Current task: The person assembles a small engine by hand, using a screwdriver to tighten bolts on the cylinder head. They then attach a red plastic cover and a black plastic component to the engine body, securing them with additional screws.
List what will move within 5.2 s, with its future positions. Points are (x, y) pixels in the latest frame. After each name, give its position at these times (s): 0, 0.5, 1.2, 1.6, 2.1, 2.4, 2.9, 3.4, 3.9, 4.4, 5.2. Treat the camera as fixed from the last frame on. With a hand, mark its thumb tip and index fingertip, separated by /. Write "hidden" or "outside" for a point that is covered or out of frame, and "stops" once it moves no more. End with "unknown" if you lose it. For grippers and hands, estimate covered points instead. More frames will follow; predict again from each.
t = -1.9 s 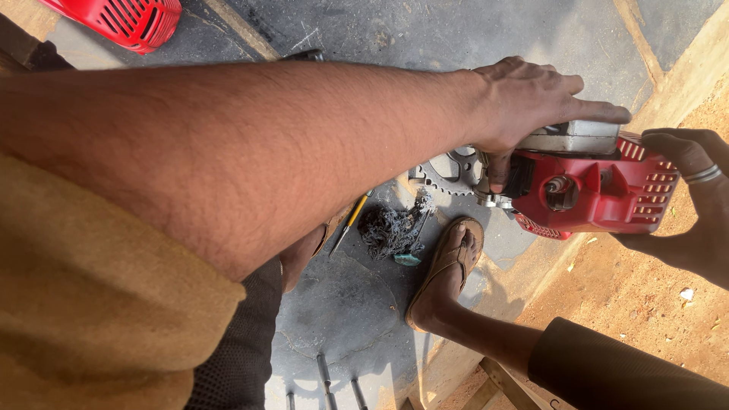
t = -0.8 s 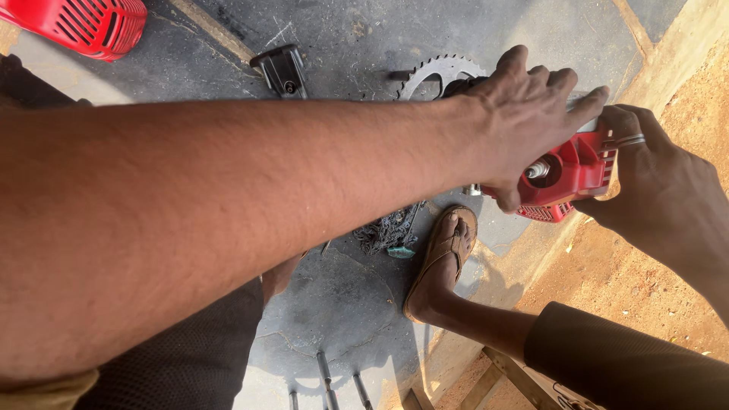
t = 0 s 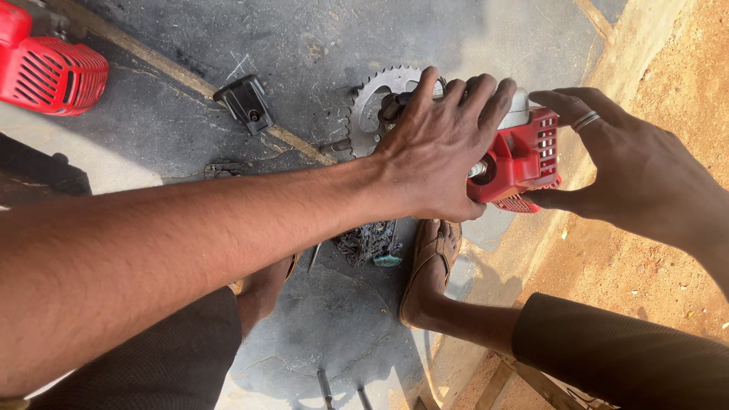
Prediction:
small engine with red shroud: (508, 154) (497, 155) (493, 150) (488, 154) (489, 154) (502, 159) (482, 162) (477, 162) (494, 157) (515, 170) (512, 161)
black plastic cover: (246, 104) (246, 104) (246, 104) (246, 104) (246, 104) (246, 104) (243, 121) (236, 119) outside (532, 110) (524, 132)
left hand: (465, 210)/(497, 78) (453, 231)/(485, 84) (454, 224)/(479, 84) (459, 229)/(475, 85) (454, 228)/(464, 89) (471, 149)/(458, 80) (225, 131)/(255, 87) (237, 161)/(245, 103) (322, 42)/outside (504, 191)/(518, 92) (498, 210)/(523, 118)
right hand: (531, 209)/(544, 93) (509, 205)/(508, 89) (514, 190)/(513, 97) (517, 185)/(499, 149) (516, 175)/(500, 150) (530, 196)/(510, 157) (519, 209)/(500, 157) (511, 208)/(489, 172) (510, 193)/(498, 153) (507, 192)/(582, 22) (509, 196)/(541, 40)

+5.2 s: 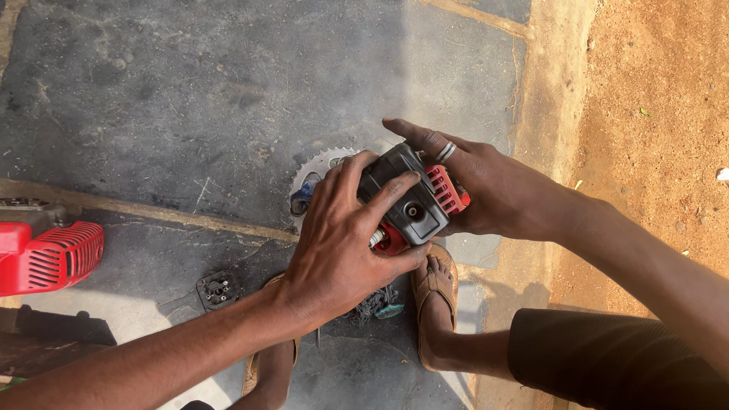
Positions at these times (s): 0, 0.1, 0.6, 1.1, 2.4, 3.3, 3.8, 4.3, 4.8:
small engine with red shroud: (412, 216) (412, 218) (409, 221) (402, 219) (392, 214) (389, 213) (392, 220) (387, 215) (386, 216)
black plastic cover: (403, 195) (402, 197) (398, 203) (396, 203) (404, 208) (405, 207) (405, 217) stops
left hand: (423, 259)/(409, 177) (423, 257)/(409, 177) (419, 261)/(407, 181) (423, 254)/(393, 168) (407, 217)/(370, 168) (407, 210)/(367, 163) (412, 213)/(373, 169) (418, 225)/(350, 158) (414, 223)/(346, 158)
right hand: (430, 243)/(387, 118) (431, 249)/(380, 126) (435, 259)/(378, 151) (428, 244)/(374, 169) (393, 196)/(397, 183) (396, 183)/(398, 179) (399, 198)/(403, 192) (400, 183)/(391, 179) (387, 192)/(371, 174)

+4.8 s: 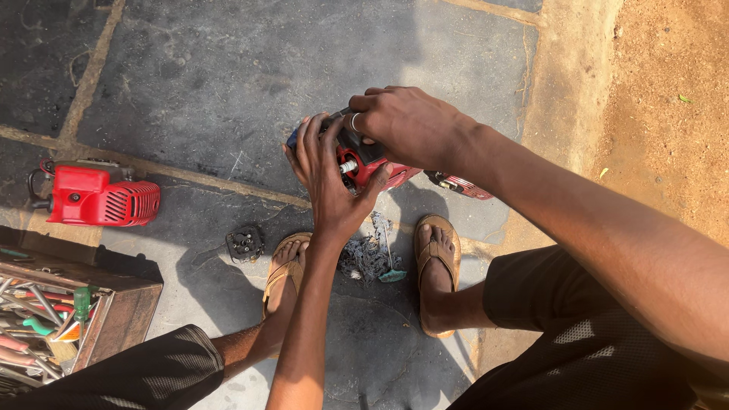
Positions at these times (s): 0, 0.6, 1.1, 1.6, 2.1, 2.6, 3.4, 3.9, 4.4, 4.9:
small engine with red shroud: (371, 164) (371, 161) (378, 154) stops
teal T-handle driver: (392, 272) (392, 272) (392, 272) (388, 264) (409, 242) (409, 61) (382, 55) (379, 67) (375, 89) (392, 100)
left hand: (394, 171)/(340, 119) (396, 168)/(344, 118) (393, 168)/(350, 123) (398, 170)/(345, 115) (397, 170)/(345, 115) (391, 168)/(325, 115) (394, 170)/(341, 118) stops
right hand: (370, 143)/(357, 129) (349, 131)/(385, 138) (413, 230)/(422, 224) (394, 291)/(373, 275) (437, 240)/(415, 231) (390, 84)/(399, 53) (360, 73)/(372, 51) (365, 85)/(359, 51) (373, 108)/(349, 74) (412, 120)/(413, 77)

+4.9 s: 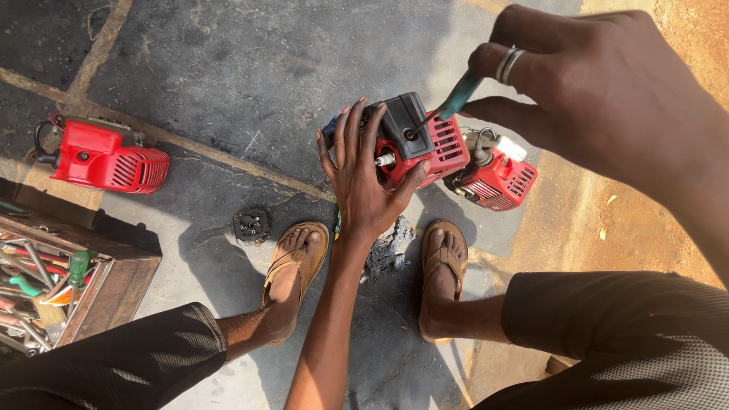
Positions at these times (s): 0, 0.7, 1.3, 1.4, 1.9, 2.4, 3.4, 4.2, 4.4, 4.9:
teal T-handle driver: (459, 93) (470, 55) (467, 91) (479, 96) (447, 109) (457, 107) (463, 85) (430, 113) (459, 94) (454, 60)
right hand: (475, 117)/(485, 72) (458, 67)/(455, 39) (442, 49)/(450, 41) (445, 54)/(445, 53) (469, 123)/(467, 83) (480, 109)/(480, 78) (482, 121)/(452, 80) (433, 96)/(451, 49) (443, 78)/(434, 49) (447, 77)/(447, 40)

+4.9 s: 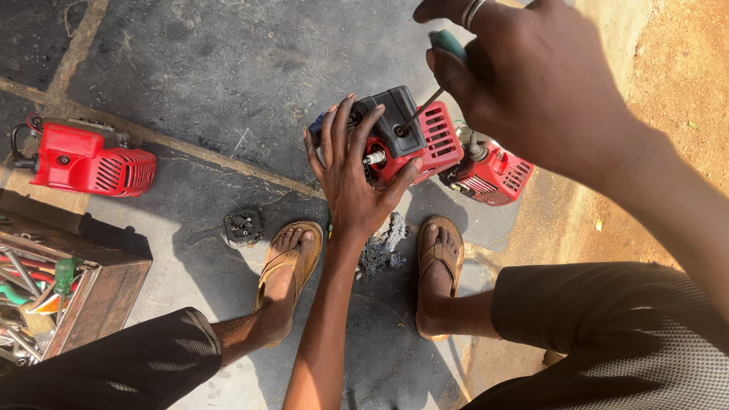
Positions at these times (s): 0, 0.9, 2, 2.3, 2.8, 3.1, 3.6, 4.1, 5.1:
small engine with red shroud: (409, 145) (410, 147) (407, 145) (409, 145) (410, 146) (410, 147) (409, 149) (411, 150) (394, 147)
teal T-handle driver: (448, 55) (455, 97) (438, 87) (448, 104) (418, 81) (450, 96) (441, 85) (439, 82) hidden
left hand: (420, 168)/(378, 112) (421, 169)/(381, 112) (419, 169)/(377, 112) (420, 168)/(380, 113) (422, 169)/(380, 113) (422, 170)/(381, 113) (423, 171)/(382, 114) (425, 172)/(383, 115) (438, 174)/(411, 142)
right hand: (440, 71)/(439, 32) (469, 117)/(433, 56) (472, 94)/(433, 55) (484, 94)/(475, 80) (485, 115)/(438, 91) (481, 110)/(470, 84) (450, 89)/(445, 80) (446, 101)/(456, 57) unknown

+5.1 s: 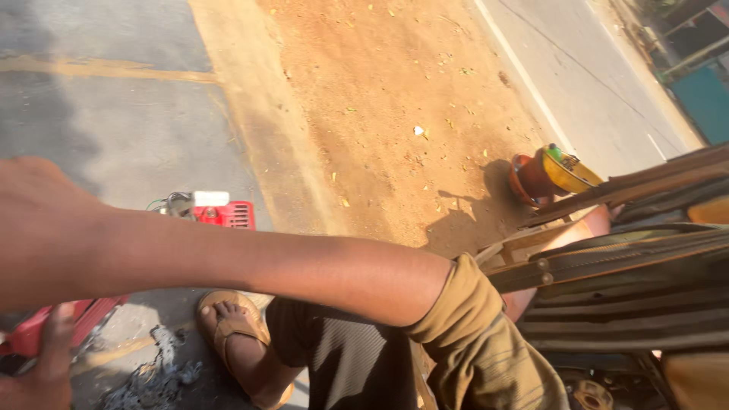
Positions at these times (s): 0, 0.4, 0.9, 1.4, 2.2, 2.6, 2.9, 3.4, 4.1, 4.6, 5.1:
small engine with red shroud: (57, 325) (97, 298) (135, 273) (166, 253) (82, 297) (84, 302) (82, 311) (86, 308) (86, 306) (84, 305) (91, 298)
black plastic cover: hidden hidden hidden (128, 248) (38, 289) (41, 293) (42, 299) (42, 297) (44, 297) (39, 297) (48, 291)
left hand: (135, 309)/(88, 298) (385, 267)/(361, 246) (444, 272)/(420, 246) (220, 263)/(167, 244) (112, 301)/(11, 291) (117, 304)/(16, 294) (116, 303)/(17, 298) (117, 306)/(17, 301) (117, 302)/(19, 297) (122, 309)/(14, 300) (136, 307)/(18, 297)

